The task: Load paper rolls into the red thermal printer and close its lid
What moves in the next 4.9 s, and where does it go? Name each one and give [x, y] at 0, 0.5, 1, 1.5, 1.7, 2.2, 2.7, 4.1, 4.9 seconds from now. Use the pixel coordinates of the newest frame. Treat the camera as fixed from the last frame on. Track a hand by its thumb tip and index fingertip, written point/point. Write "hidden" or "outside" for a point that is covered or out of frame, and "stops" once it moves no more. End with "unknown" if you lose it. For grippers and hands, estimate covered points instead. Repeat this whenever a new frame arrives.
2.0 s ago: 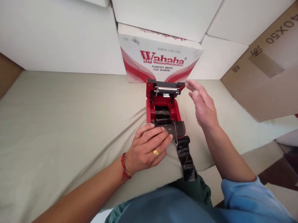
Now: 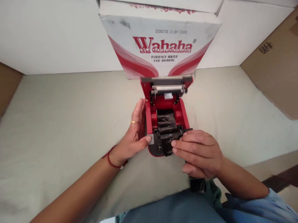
red and black thermal printer: [166, 115] [166, 115] [166, 115] [168, 115] [168, 117] [168, 117] [168, 117] [165, 117] [167, 122]
black paper roll with white end: [165, 118] [165, 116] [166, 116] [166, 115] [161, 122] [214, 138] [207, 145] stops
black paper roll with white end: [197, 183] [197, 183] [197, 183] [197, 183] [197, 183] [197, 183] [187, 161] [156, 139] [156, 139]
left hand: [153, 139]/[142, 99] [149, 135]/[142, 100] [148, 128]/[147, 101] [145, 124]/[148, 101] [146, 124]/[149, 101] [148, 123]/[149, 100] [147, 123]/[149, 101] [165, 154]/[175, 151] [164, 153]/[176, 156]
right hand: [180, 173]/[169, 155] [175, 112]/[170, 111] [175, 115]/[169, 111] [173, 114]/[168, 107] [171, 120]/[166, 112] [214, 133]/[212, 125] [193, 149]/[186, 142] [180, 101]/[178, 101] [196, 117]/[183, 113]

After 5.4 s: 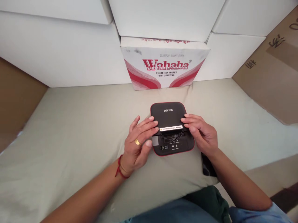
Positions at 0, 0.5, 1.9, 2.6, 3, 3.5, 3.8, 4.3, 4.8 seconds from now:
red and black thermal printer: [171, 127] [172, 128] [171, 121] stops
black paper roll with white end: [208, 162] [208, 162] [208, 162] [208, 162] [208, 162] [211, 140] [258, 175] [172, 121] [168, 120]
black paper roll with white end: hidden hidden [168, 124] [207, 123] [201, 134] [197, 131] stops
left hand: [148, 141]/[159, 130] [152, 137]/[160, 133] [157, 138]/[151, 113] [157, 137]/[153, 113] [156, 137]/[153, 113] [156, 136]/[153, 113] [157, 136]/[153, 113] [158, 136]/[154, 113] [155, 137]/[150, 117]
right hand: [190, 127]/[183, 129] [189, 138]/[179, 127] [171, 122]/[168, 120] [206, 133]/[190, 119] [197, 130]/[192, 126] [208, 140]/[203, 135] [244, 159]/[232, 140] [174, 121]/[169, 114] [172, 120]/[169, 115]

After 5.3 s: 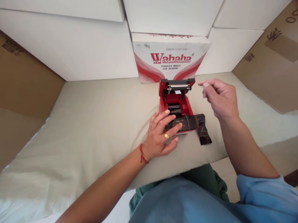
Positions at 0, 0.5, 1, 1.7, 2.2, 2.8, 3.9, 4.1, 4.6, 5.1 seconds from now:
red and black thermal printer: [176, 107] [178, 112] [177, 112] [173, 113] [173, 113] [174, 109] stops
black paper roll with white end: [174, 109] [174, 109] [174, 109] [174, 109] [174, 109] [173, 109] [174, 108] [175, 108] [177, 106] [211, 111]
left hand: [174, 137]/[182, 126] [174, 137]/[181, 127] [160, 126]/[167, 110] [161, 121]/[156, 103] [166, 122]/[157, 98] [164, 121]/[159, 101] stops
right hand: [201, 83]/[196, 86] [201, 91]/[188, 89] [199, 109]/[186, 112] [190, 132]/[181, 127] [188, 134]/[181, 130] [180, 107]/[177, 110] [178, 108]/[172, 104] [178, 108]/[171, 103] [178, 107]/[172, 102] [212, 109]/[208, 109]

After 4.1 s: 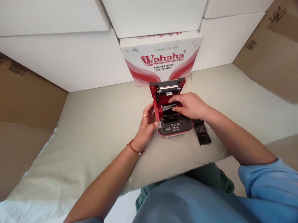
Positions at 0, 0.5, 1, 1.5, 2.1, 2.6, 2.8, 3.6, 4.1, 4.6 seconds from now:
black paper roll with white end: [169, 109] [169, 108] [207, 109] [212, 111] stops
black paper roll with white end: [199, 124] [199, 124] [199, 124] [198, 119] [178, 115] [168, 106] [168, 109] [169, 112] stops
left hand: [158, 123]/[154, 103] [159, 123]/[155, 103] [159, 123]/[155, 103] [159, 123]/[155, 103] [159, 123]/[154, 103] [163, 132]/[158, 113] [170, 138]/[173, 123] [168, 136]/[175, 130] [167, 137]/[172, 126] [155, 126]/[163, 116]
right hand: [174, 108]/[167, 103] [172, 108]/[166, 103] [209, 107]/[207, 107] [197, 118]/[192, 117] [189, 114]/[184, 104] [173, 105]/[169, 102] [172, 106]/[169, 103] [190, 84]/[177, 86] [189, 111]/[179, 111] [188, 111]/[178, 112]

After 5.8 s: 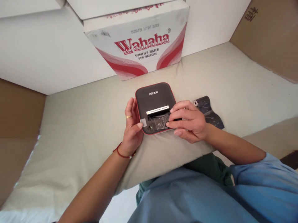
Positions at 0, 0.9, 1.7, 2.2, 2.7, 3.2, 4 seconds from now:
red and black thermal printer: [156, 108] [156, 102] [158, 102] [158, 103] [158, 102] [159, 103] [160, 102]
black paper roll with white end: [202, 102] [202, 102] [202, 102] [202, 102] [202, 102] [204, 113] [158, 99]
black paper roll with white end: [156, 107] [156, 107] [157, 106] [183, 98] [187, 117] stops
left hand: [143, 125]/[133, 98] [145, 124]/[138, 101] stops
right hand: [173, 136]/[165, 132] [164, 114]/[166, 119] [164, 101]/[161, 104] [189, 100]/[181, 96] [200, 94]/[198, 92] [208, 116]/[202, 111] [163, 100]/[158, 95]

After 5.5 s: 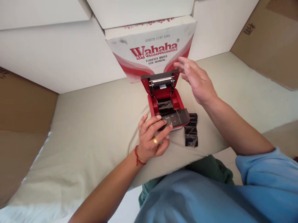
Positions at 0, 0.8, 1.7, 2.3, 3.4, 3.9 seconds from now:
left hand: [163, 134]/[172, 128] [144, 121]/[153, 109] [153, 116]/[139, 90] [154, 120]/[145, 93] [155, 119]/[150, 95] [154, 119]/[150, 95]
right hand: [183, 64]/[170, 60] [187, 109]/[174, 108] [183, 135]/[174, 129] [186, 115]/[177, 118] [170, 103]/[165, 99] [166, 102]/[165, 97]

